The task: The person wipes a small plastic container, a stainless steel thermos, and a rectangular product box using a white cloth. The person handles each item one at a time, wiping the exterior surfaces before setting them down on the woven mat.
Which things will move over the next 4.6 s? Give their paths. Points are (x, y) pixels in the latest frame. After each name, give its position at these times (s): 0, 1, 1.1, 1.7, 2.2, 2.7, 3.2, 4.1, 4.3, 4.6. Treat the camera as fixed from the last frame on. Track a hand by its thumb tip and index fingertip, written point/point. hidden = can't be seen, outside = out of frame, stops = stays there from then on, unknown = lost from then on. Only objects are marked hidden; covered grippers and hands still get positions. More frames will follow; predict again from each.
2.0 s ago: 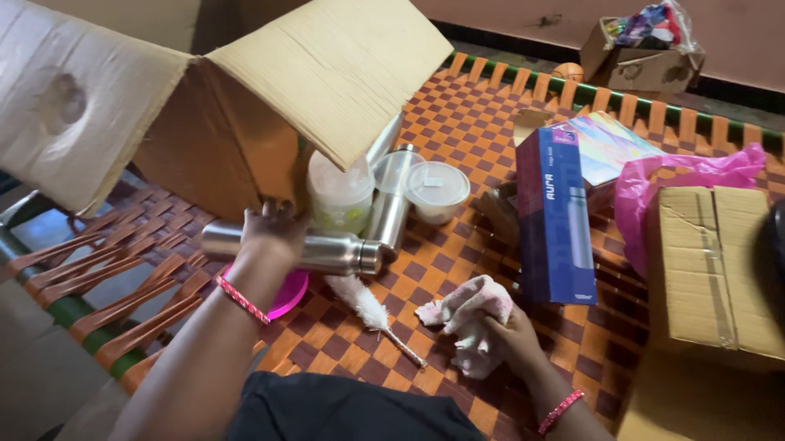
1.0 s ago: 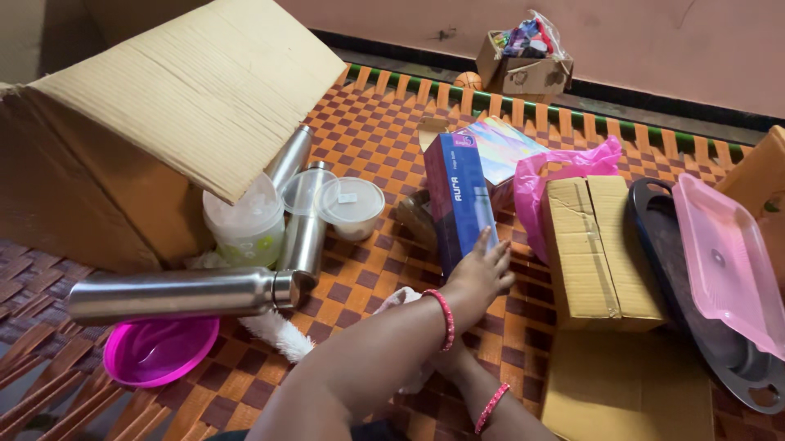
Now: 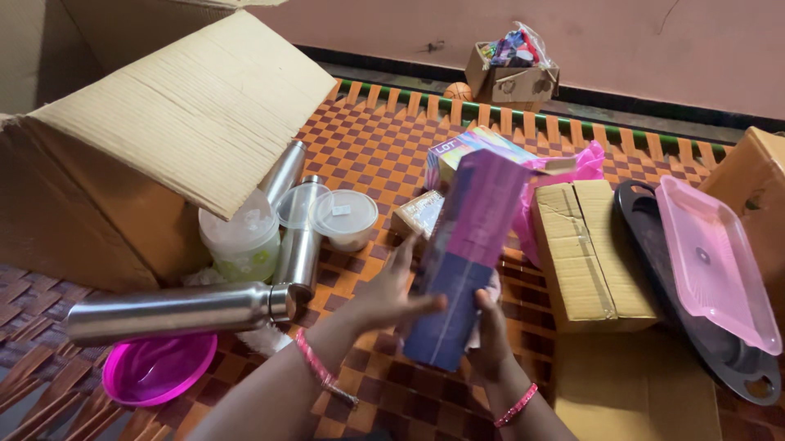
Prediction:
blue and purple Aura product box: (466, 260) (455, 329) (455, 317) (455, 320) (449, 318) (472, 316) (448, 279) (453, 288) (440, 295) (451, 289)
white wiping cloth: (487, 300) (493, 257) (463, 273) (442, 296) (438, 290) (384, 332) (447, 265) (391, 312) (476, 267) (424, 286)
left hand: (444, 312)/(421, 240) (433, 330)/(452, 287) (431, 328)/(453, 298) (429, 325)/(448, 301) (422, 300)/(441, 303) (421, 288)/(440, 298) (375, 252)/(411, 259) (373, 284)/(407, 274) (376, 283)/(408, 279) (374, 277)/(405, 273)
right hand: (477, 294)/(471, 263) (473, 276)/(475, 254) (452, 297)/(449, 274) (440, 318)/(441, 288) (441, 314)/(441, 289) (391, 414)/(361, 339) (428, 319)/(430, 276) (390, 352)/(391, 299) (461, 286)/(465, 268) (414, 333)/(411, 295)

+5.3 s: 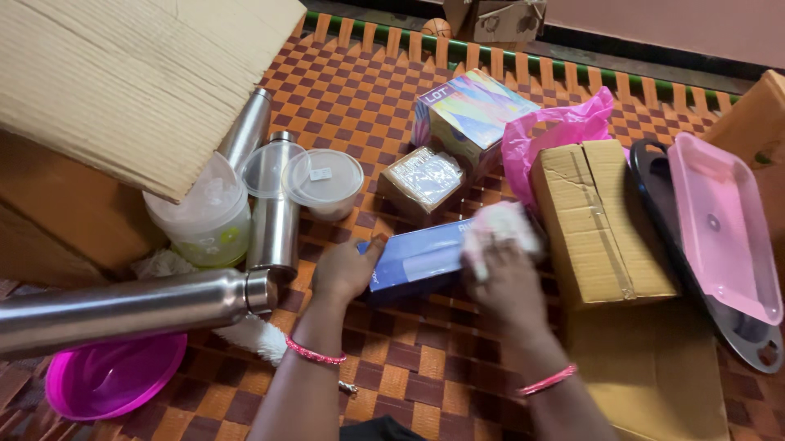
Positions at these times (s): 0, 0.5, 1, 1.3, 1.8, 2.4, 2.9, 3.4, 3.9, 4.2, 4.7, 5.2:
blue and purple Aura product box: (442, 255) (442, 255) (442, 240) (448, 237) (457, 240) (456, 254) (463, 253) (472, 250) (441, 236) (428, 227) (492, 223) (484, 214)
white wiping cloth: (499, 233) (506, 241) (488, 239) (492, 269) (472, 268) (490, 241) (475, 264) (430, 266) (496, 235) (492, 247) (525, 230) (514, 230)
left hand: (381, 236)/(360, 246) (395, 254)/(365, 255) (396, 248)/(351, 190) (405, 276)/(399, 201) (420, 292)/(391, 199) (415, 297)/(407, 220) (405, 293)/(403, 223) (409, 292)/(402, 219) (409, 283)/(401, 190) (411, 277)/(373, 180) (488, 302)/(467, 227) (483, 286)/(467, 224)
right hand: (467, 268)/(473, 244) (481, 263)/(499, 232) (465, 273)/(472, 231) (453, 275)/(458, 238) (467, 294)/(466, 263) (483, 263)/(484, 219) (479, 270)/(486, 264) (430, 320)/(423, 280) (492, 281)/(492, 234) (487, 278)/(508, 231) (468, 313)/(480, 274) (471, 303)/(469, 263)

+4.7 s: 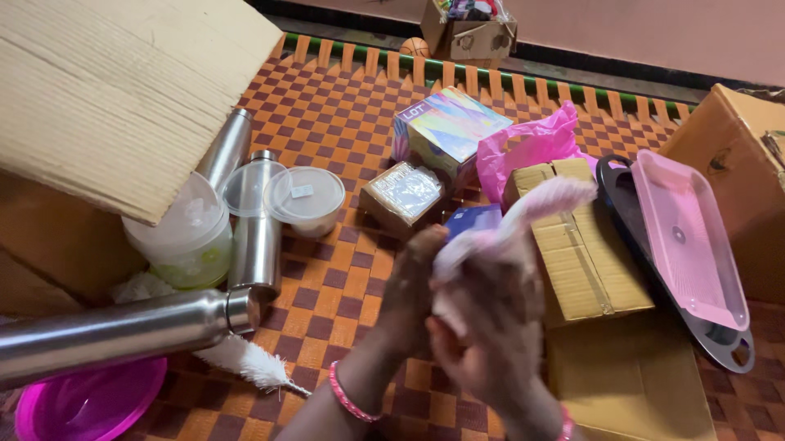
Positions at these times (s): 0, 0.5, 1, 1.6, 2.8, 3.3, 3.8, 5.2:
blue and purple Aura product box: (466, 233) (459, 224) (460, 216) (448, 265) (423, 234) (417, 255) (417, 250) (364, 199)
white wiping cloth: (497, 239) (487, 239) (460, 249) (432, 265) (563, 239) (523, 244) (527, 234) (419, 286)
left hand: (466, 310)/(442, 237) (460, 294)/(443, 235) (451, 299)/(427, 229) (427, 339)/(410, 309) (374, 288)/(373, 209) (409, 293)/(400, 223) (406, 287)/(398, 221) (364, 252)/(321, 163)
right hand: (446, 321)/(456, 283) (449, 312)/(445, 272) (451, 325)/(430, 303) (435, 315)/(413, 287) (578, 256)/(610, 232) (499, 279)/(525, 225) (500, 276)/(530, 237) (412, 306)/(419, 267)

